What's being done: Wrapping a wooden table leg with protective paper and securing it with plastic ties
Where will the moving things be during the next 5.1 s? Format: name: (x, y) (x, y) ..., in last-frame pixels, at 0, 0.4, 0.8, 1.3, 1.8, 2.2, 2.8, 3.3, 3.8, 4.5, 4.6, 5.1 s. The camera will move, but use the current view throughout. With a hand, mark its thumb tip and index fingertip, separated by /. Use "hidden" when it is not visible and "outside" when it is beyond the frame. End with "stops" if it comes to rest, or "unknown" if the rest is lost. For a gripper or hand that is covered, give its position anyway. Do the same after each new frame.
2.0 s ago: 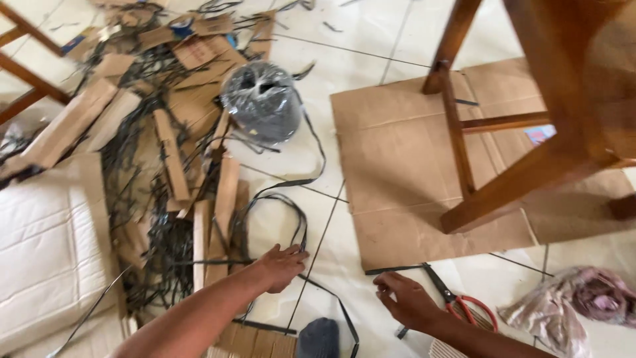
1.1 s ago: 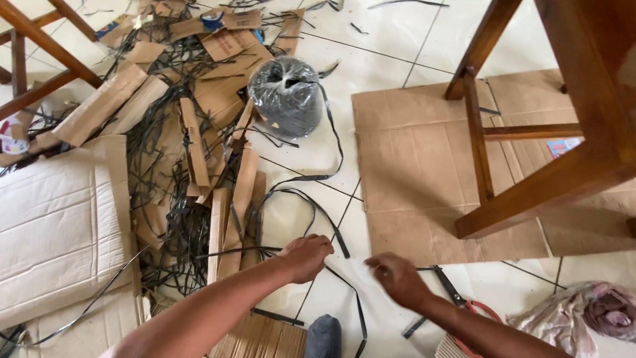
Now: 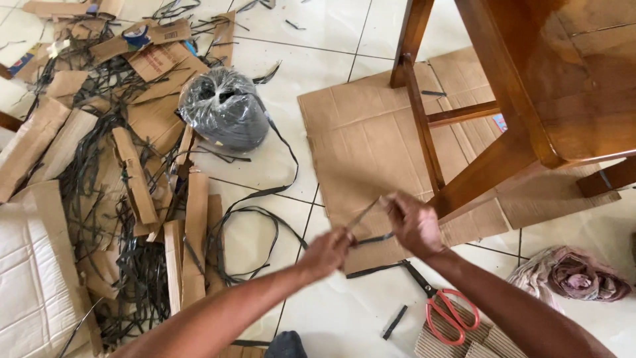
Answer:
black plastic tie strip: (366, 213) (349, 192) (378, 221) (436, 244) (414, 246) (491, 273) outside outside (502, 229) (558, 172) stops
corrugated paper sheet: (494, 346) (494, 346) (494, 346) (494, 346) (494, 346) (494, 346) outside outside (569, 235) (582, 175) (581, 174) (585, 167)
left hand: (354, 236)/(356, 247) (284, 162)/(293, 168) (326, 159)/(332, 156) (392, 203)/(390, 210) (394, 231)/(391, 234) (377, 239)/(377, 238) (394, 243)/(390, 244) (435, 257)/(440, 244) (480, 274)/(491, 192) (455, 169)/(458, 153) (455, 169)/(457, 147) (493, 191)/(492, 114)
right hand: (383, 201)/(383, 208) (406, 229)/(412, 241) (434, 285)/(428, 291) (438, 270)/(445, 256) (427, 275)/(421, 267) (492, 287)/(499, 293) outside/(496, 351) (478, 288)/(496, 288) (456, 253)/(487, 191) (499, 172)/(513, 188) (500, 171)/(515, 187) (499, 164)/(525, 161)

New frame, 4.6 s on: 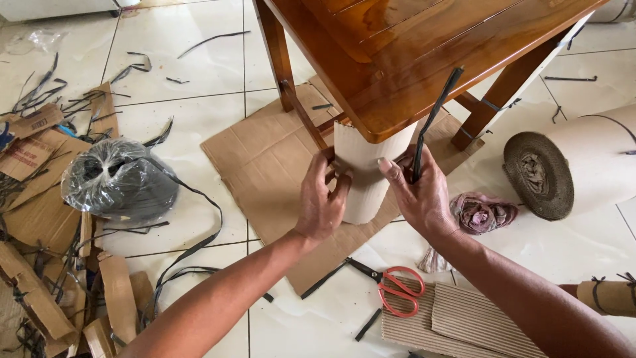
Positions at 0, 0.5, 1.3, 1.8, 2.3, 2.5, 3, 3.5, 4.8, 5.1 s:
black plastic tie strip: (419, 149) (416, 148) (421, 147) (422, 150) (427, 156) (428, 156) (427, 222) (435, 217) (438, 205) (434, 207)
corrugated paper sheet: (366, 171) (370, 165) (371, 161) (380, 164) (385, 165) (386, 167) (388, 167) (383, 169) (376, 165) (374, 171)
left hand: (348, 173)/(343, 154) (378, 182)/(352, 122) (400, 162)/(364, 117) (404, 166)/(378, 127) (402, 161)/(383, 131) (400, 161)/(384, 131) (399, 162)/(380, 133) (408, 160)/(387, 130) (370, 176)/(330, 121) (342, 140)/(343, 129)
right hand: (380, 163)/(398, 170) (376, 158)/(395, 148) (385, 153)/(390, 150) (390, 156)/(395, 151) (429, 169)/(412, 163) (431, 163)/(406, 162) (402, 149)/(392, 139) (390, 155)/(387, 153) (356, 170)/(364, 129) (355, 167)/(363, 132)

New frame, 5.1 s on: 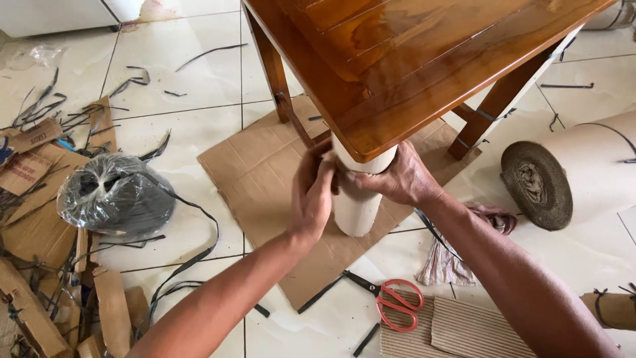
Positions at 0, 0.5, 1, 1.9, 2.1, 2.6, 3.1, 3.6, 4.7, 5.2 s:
black plastic tie strip: (425, 221) (421, 220) (343, 169) (364, 178) (372, 173) (366, 178) (391, 220) (381, 230) (367, 256) (375, 257)
corrugated paper sheet: (359, 189) (361, 191) (366, 196) (372, 194) (368, 194) (365, 193) (362, 193) (357, 209) (352, 206) (352, 206)
left hand: (332, 155)/(335, 142) (332, 138)/(340, 148) (348, 172)/(346, 174) (365, 178)/(355, 180) (365, 179)/(355, 180) (366, 179)/(355, 178) (371, 201)/(341, 160) (345, 211)/(332, 190) (363, 272)/(360, 270) (365, 273)/(366, 273)
right hand: (346, 181)/(354, 146) (346, 180)/(354, 148) (361, 182)/(377, 156) (380, 181)/(397, 188) (377, 171)/(400, 168) (373, 186)/(376, 194) (396, 199)/(396, 204) (389, 221)/(390, 223) (376, 286)/(370, 283) (371, 271)/(376, 272)

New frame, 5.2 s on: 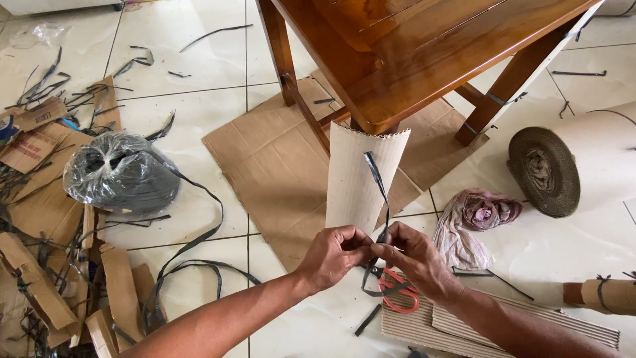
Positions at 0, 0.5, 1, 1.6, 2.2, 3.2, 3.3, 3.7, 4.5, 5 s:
black plastic tie strip: (382, 237) (377, 238) (376, 239) (360, 221) (314, 229) (323, 245) (326, 247) (317, 256) (367, 265) (387, 270)
black plastic tie strip: hidden hidden hidden hidden (391, 250) (462, 243) stops
left hand: (372, 252)/(373, 252) (368, 247)/(371, 249) (368, 249)/(367, 250) (342, 228)/(344, 233) (216, 189)/(215, 187) (308, 261)/(309, 254) (304, 269)/(305, 260) (287, 274)/(293, 260) (347, 337)/(355, 336) (333, 213)/(330, 203)
right hand: (377, 251)/(382, 252) (382, 246)/(379, 250) (378, 252)/(378, 249) (402, 226)/(396, 229) (441, 279)/(431, 276) (403, 258)/(392, 252) (405, 255)/(395, 250) (451, 346)/(452, 344) (377, 270)/(370, 276) (368, 219)/(370, 219)

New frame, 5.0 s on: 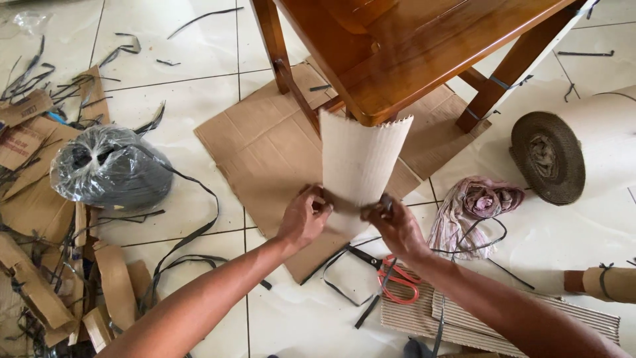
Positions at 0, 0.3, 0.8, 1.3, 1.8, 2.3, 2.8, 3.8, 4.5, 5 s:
black plastic tie strip: (386, 264) (389, 252) (387, 253) (389, 249) (399, 182) (400, 215) (396, 200) (402, 195) (353, 146) (365, 145)
corrugated paper sheet: (360, 172) (366, 156) (365, 153) (366, 154) (364, 157) (368, 155) (364, 157) (358, 162) (369, 163) (369, 159)
left hand: (329, 206)/(326, 196) (342, 178)/(335, 168) (378, 181)/(343, 148) (404, 144)/(352, 107) (400, 146)/(369, 120) (404, 144)/(369, 121) (393, 153)/(365, 126) (319, 123)/(327, 133) (348, 151)/(350, 152) (360, 155)/(364, 159)
right hand: (365, 212)/(368, 212) (361, 192)/(377, 187) (357, 195)/(369, 181) (358, 198)/(370, 191) (399, 175)/(392, 202) (388, 135)/(382, 132) (353, 163)/(357, 114) (338, 156)/(346, 113) (380, 149)/(408, 143) (380, 150)/(385, 155)

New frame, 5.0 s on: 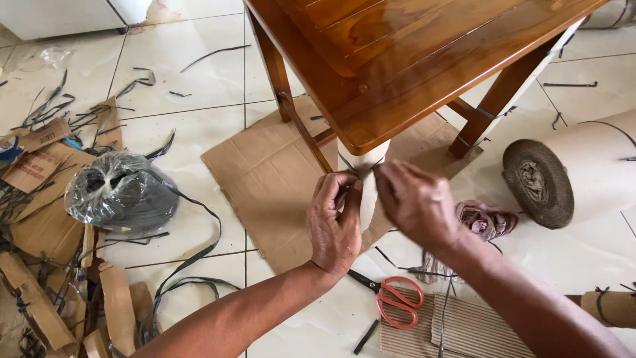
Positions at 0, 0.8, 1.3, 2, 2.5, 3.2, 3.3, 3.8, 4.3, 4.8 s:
left hand: (357, 183)/(361, 186) (370, 190)/(370, 192) (364, 192)/(364, 195) (361, 191)/(361, 186) (355, 191)/(360, 193) (359, 186)/(363, 192) (357, 190)/(360, 195) (363, 193)/(362, 200) (359, 192)/(358, 197) (341, 167)/(339, 192)
right hand: (377, 178)/(381, 182) (366, 243)/(363, 238) (374, 181)/(378, 187) (374, 193)/(373, 203) (371, 211)/(374, 214) (367, 192)/(367, 185) (367, 193)/(366, 186) (369, 186)/(383, 172) (385, 177)/(370, 184) (399, 148)/(388, 171)

